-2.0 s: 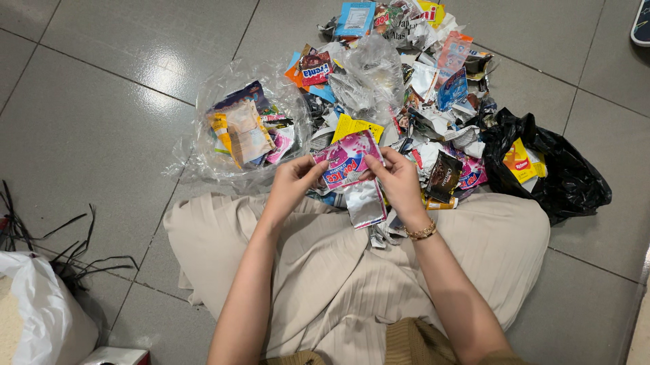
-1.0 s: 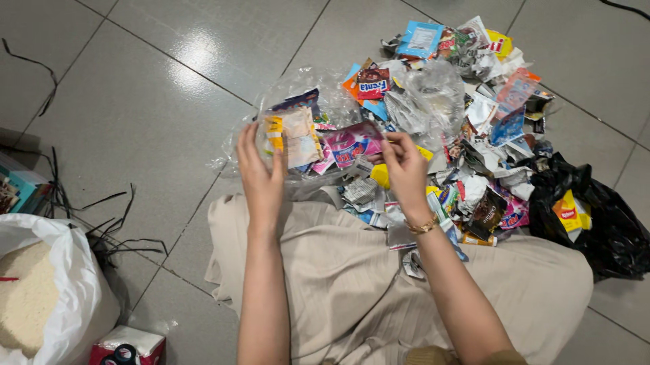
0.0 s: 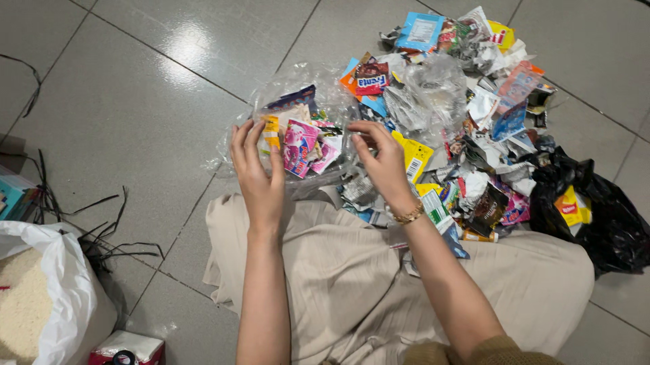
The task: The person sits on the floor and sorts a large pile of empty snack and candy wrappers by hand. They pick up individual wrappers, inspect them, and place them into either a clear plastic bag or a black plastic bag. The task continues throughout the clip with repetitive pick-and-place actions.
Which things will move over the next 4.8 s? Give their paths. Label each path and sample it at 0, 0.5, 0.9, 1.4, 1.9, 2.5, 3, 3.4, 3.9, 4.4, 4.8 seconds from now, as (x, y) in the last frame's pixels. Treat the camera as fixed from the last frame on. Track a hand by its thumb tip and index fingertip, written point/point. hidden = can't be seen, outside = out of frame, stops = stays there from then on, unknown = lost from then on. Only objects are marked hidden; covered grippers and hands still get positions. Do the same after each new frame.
dark green newspaper scrap with white lettering: hidden hidden (398, 188) (426, 177) (445, 210) (445, 221) (435, 206) (443, 204) (450, 188) (453, 194) (451, 229)
left hand: (274, 149)/(261, 125) (357, 171)/(364, 151) (369, 176)/(377, 156) (376, 176)/(383, 156) (440, 205)/(440, 191) (444, 207)/(443, 198) (423, 191)/(418, 184) (416, 184)/(410, 180) (433, 197)/(430, 177) (436, 185)/(438, 169) (431, 203)/(438, 194)
right hand: (355, 137)/(352, 128) (417, 171)/(414, 165) (406, 189)/(414, 175) (443, 168)/(449, 167) (458, 202)/(467, 205) (443, 215)/(438, 203) (461, 208)/(467, 207) (488, 197)/(488, 192) (463, 205)/(470, 200) (446, 229)/(456, 211) (467, 223)/(500, 196)

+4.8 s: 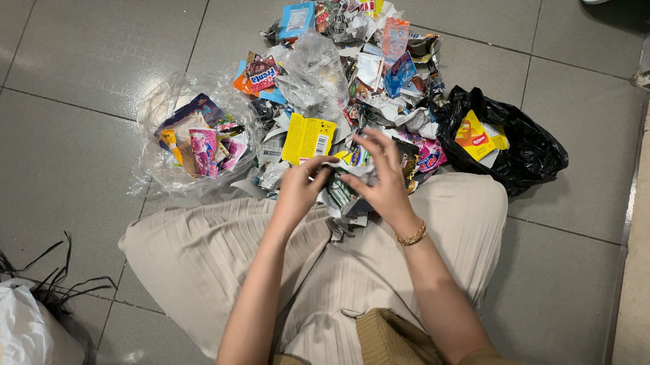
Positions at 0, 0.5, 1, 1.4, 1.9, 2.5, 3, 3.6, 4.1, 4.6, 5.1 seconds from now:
dark green newspaper scrap with white lettering: (343, 190) (349, 189) (351, 183) (349, 189) (342, 181) (327, 175) (303, 163) (363, 154) (408, 153) (423, 152) (423, 146)
torn green and white newspaper piece: hidden hidden hidden hidden (368, 189) (370, 173) (391, 163) (445, 159) (502, 142) (507, 136) (513, 129)
left hand: (328, 171)/(333, 161) (330, 187)/(325, 188) (338, 174)/(334, 156) (350, 173)/(344, 167) (345, 168)/(339, 166) (320, 165)/(309, 169) (298, 154)/(288, 158) (359, 146)/(346, 149) (405, 142)/(390, 144) (421, 143)/(413, 145) (418, 134)/(418, 137)
right hand: (347, 179)/(362, 145) (367, 163)/(368, 161) (369, 159)/(369, 159) (354, 164)/(359, 160) (366, 163)/(363, 165) (378, 151)/(379, 159) (391, 152)/(405, 154) (430, 158)/(436, 150) (500, 138)/(492, 144) (488, 135)/(500, 128) (431, 164)/(468, 122)

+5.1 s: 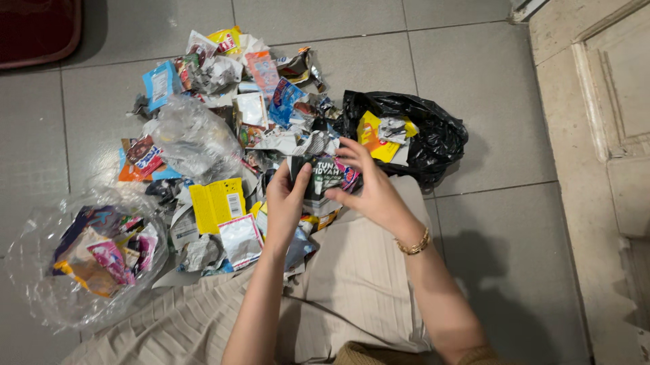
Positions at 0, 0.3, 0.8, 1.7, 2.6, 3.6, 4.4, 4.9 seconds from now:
dark green newspaper scrap with white lettering: (320, 174) (305, 172) (333, 173) (334, 170) (391, 133) stops
dark brown chocolate sachet: (314, 186) (314, 186) (314, 186) (314, 186) (314, 186) (321, 184) (293, 187) (234, 211)
left hand: (308, 167)/(311, 167) (298, 163)/(301, 162) (324, 187)/(321, 168) (325, 177)/(323, 173) (324, 173)/(320, 160) (308, 186)/(297, 180) (276, 192)/(269, 192) (228, 228)/(224, 232)
right hand: (326, 196)/(345, 141) (317, 198)/(319, 155) (341, 174)/(336, 159) (335, 184)/(343, 167) (389, 142)/(401, 121) (343, 158)/(338, 156) (327, 174)/(323, 163) (271, 206)/(272, 203)

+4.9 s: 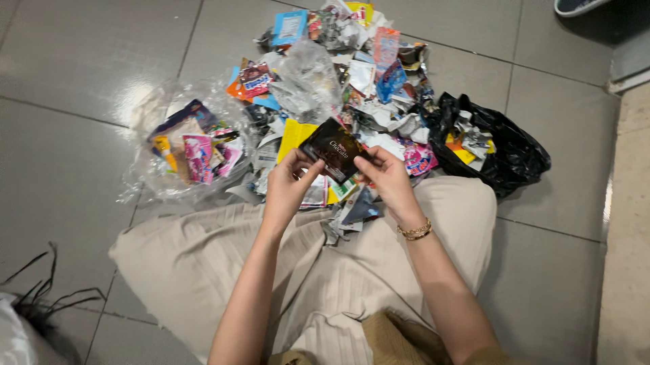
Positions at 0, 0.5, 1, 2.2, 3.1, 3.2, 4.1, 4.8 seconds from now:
dark brown chocolate sachet: (334, 150) (281, 161) (255, 147) (196, 163) (200, 167) stops
magenta sachet with silver back: (315, 192) (315, 192) (315, 192) (315, 192) (315, 192) (315, 192) (313, 190) (313, 167)
left hand: (321, 163)/(313, 166) (249, 166)/(246, 160) (163, 175)/(143, 161) (141, 180)/(115, 154) (166, 172)/(144, 148) (188, 171)/(170, 145) (254, 174)/(250, 152) (252, 174)/(249, 154)
right hand: (359, 161)/(359, 160) (300, 172)/(303, 168) (267, 152)/(272, 147) (198, 173)/(201, 137) (242, 158)/(241, 142) (257, 158)/(256, 143) (317, 191)/(322, 160) (335, 160)/(338, 157)

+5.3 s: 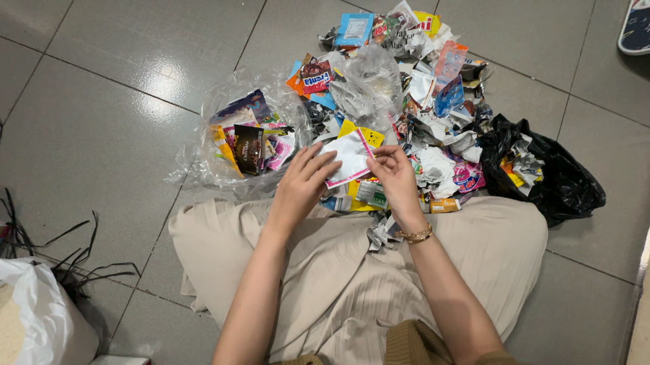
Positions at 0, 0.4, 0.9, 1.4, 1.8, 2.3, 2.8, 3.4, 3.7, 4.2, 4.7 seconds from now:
magenta sachet with silver back: (345, 158) (340, 173) (331, 176) (322, 161) (306, 132) (260, 140) (248, 146) stops
small green and white sachet: (372, 193) (372, 193) (372, 193) (372, 193) (372, 193) (372, 193) (372, 193) (372, 193) (372, 193) (365, 187) (382, 177)
left hand: (325, 188)/(338, 162) (325, 183)/(333, 168) (316, 165)/(311, 162) (276, 153)/(276, 152) (216, 150)/(192, 128) (207, 156)/(184, 127) (210, 149)/(185, 125) (267, 148)/(259, 123) (305, 163)/(304, 138) (311, 163)/(310, 133) (313, 165)/(315, 142)
right hand: (370, 161)/(374, 153) (361, 175)/(365, 154) (350, 178)/(350, 172) (349, 158)/(352, 156) (330, 131)/(332, 129) (276, 131)/(279, 127) (259, 140)/(254, 124) (323, 135)/(321, 132) (359, 165)/(360, 162) (366, 195)/(371, 177) (378, 175)/(383, 171)

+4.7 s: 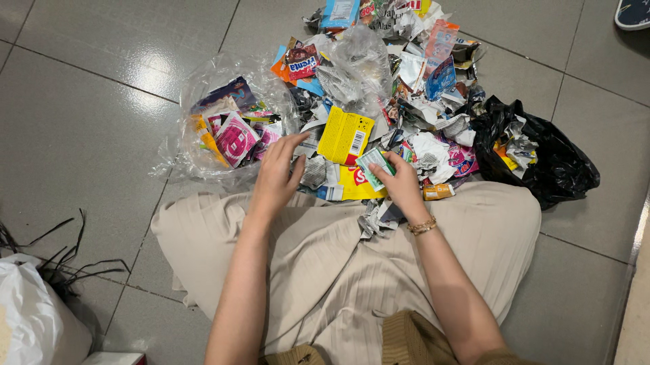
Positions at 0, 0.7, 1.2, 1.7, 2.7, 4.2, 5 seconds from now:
small green and white sachet: (375, 168) (335, 174) (334, 165) (307, 165) (258, 149) (266, 139) (266, 139)
small multicolored wrapper with blue oval logo: (405, 153) (405, 153) (405, 153) (405, 153) (405, 153) (401, 161) (388, 166)
left hand: (304, 159)/(304, 135) (321, 161)/(319, 159) (323, 170)/(319, 162) (275, 149)/(274, 145) (198, 150)/(164, 125) (338, 170)/(340, 149) (361, 173)/(363, 154)
right hand: (371, 166)/(376, 162) (337, 179)/(339, 171) (347, 152)/(347, 148) (324, 151)/(323, 147) (257, 134)/(258, 128) (396, 171)/(401, 160) (404, 158)/(408, 151)

